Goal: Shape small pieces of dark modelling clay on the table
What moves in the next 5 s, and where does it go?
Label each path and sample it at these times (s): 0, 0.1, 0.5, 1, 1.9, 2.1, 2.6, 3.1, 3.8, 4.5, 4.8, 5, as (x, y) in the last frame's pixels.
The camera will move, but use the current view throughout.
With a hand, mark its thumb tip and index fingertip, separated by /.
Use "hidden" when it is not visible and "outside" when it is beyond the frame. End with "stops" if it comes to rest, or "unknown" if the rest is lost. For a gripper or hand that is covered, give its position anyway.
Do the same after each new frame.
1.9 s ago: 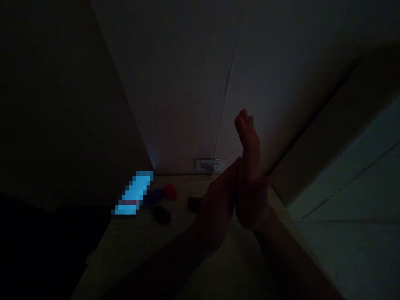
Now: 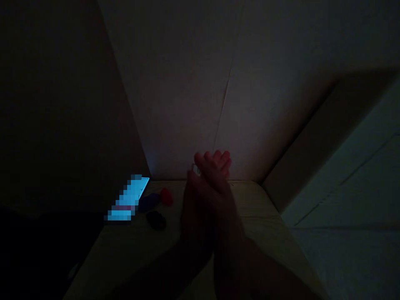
small dark brown clay ball: hidden hidden (242, 202) (218, 180) (228, 176) (230, 177) (230, 177) (229, 174) (230, 174) (227, 174) (211, 184) (197, 189)
right hand: (178, 214)/(190, 162) (202, 203)/(225, 146) (313, 201)/(270, 132) (255, 164)/(245, 145) (223, 191)/(225, 164) (227, 190)/(228, 168) (229, 190)/(229, 169) (232, 183)/(230, 166) (234, 178)/(236, 170) (227, 179)/(228, 167) (208, 193)/(204, 179) (200, 197)/(191, 185)

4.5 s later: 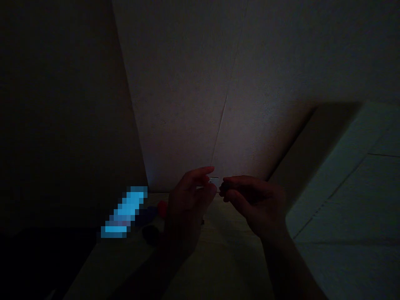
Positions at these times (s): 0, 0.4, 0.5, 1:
small dark brown clay ball: (224, 189) (210, 198) (196, 202) hidden
left hand: (214, 181)/(212, 170) (189, 173)/(213, 172) (187, 175)/(212, 173) (186, 175)/(210, 173)
right hand: (224, 193)/(225, 182) (206, 206)/(204, 193) (199, 211)/(191, 199) (193, 222)/(189, 184)

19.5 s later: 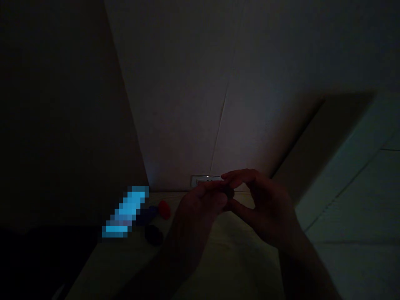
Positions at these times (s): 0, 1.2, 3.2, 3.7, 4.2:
small dark brown clay ball: (228, 193) (222, 184) hidden hidden hidden
left hand: (227, 192)/(227, 184) (220, 186)/(215, 170) unknown
right hand: (224, 202)/(230, 189) (224, 192)/(223, 181) (194, 237)/(194, 183) unknown

